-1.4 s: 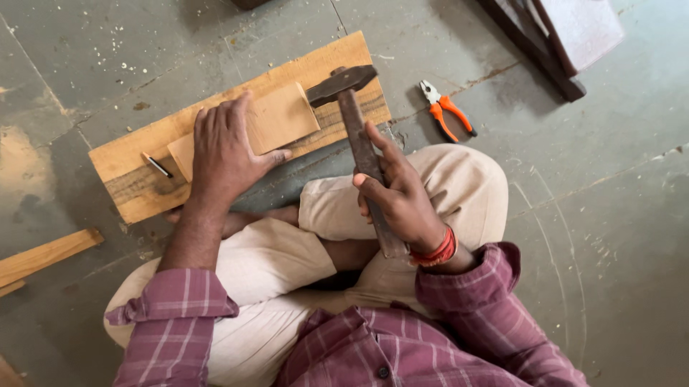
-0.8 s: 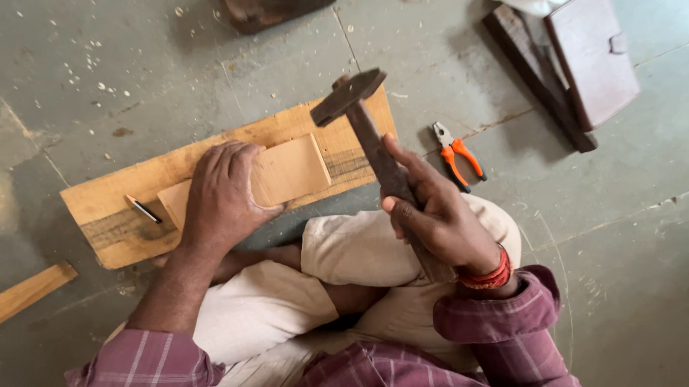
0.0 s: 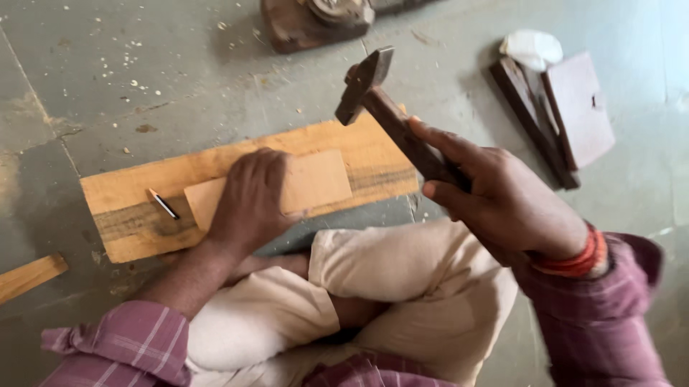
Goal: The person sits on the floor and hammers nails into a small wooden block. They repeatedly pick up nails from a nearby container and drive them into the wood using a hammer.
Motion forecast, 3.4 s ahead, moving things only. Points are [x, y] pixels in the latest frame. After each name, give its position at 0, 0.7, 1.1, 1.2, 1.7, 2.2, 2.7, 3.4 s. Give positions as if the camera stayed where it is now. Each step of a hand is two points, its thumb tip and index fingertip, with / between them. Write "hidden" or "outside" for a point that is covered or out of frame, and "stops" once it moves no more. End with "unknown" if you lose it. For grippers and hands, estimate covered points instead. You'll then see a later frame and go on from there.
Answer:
hammer with dark wooden handle: [415, 145] [456, 167] [441, 154] [437, 153] [370, 201] [355, 227] [344, 238] [557, 294]
small light wooden block: [269, 191] [274, 187] [276, 186] [276, 187] [273, 188] [279, 178] [287, 180] [287, 180]
left hand: [301, 213]/[284, 157] [294, 192]/[292, 152] [296, 192]/[293, 152] [296, 193]/[294, 153] [318, 210]/[289, 143] [326, 218]/[287, 146] [281, 249]/[267, 195] [316, 251]/[309, 233]
right hand: [428, 194]/[421, 129] [487, 206]/[482, 154] [458, 196]/[458, 147] [453, 197]/[453, 147] [380, 241]/[376, 204] [361, 264]/[359, 233] [346, 270]/[344, 246] [553, 297]/[563, 274]

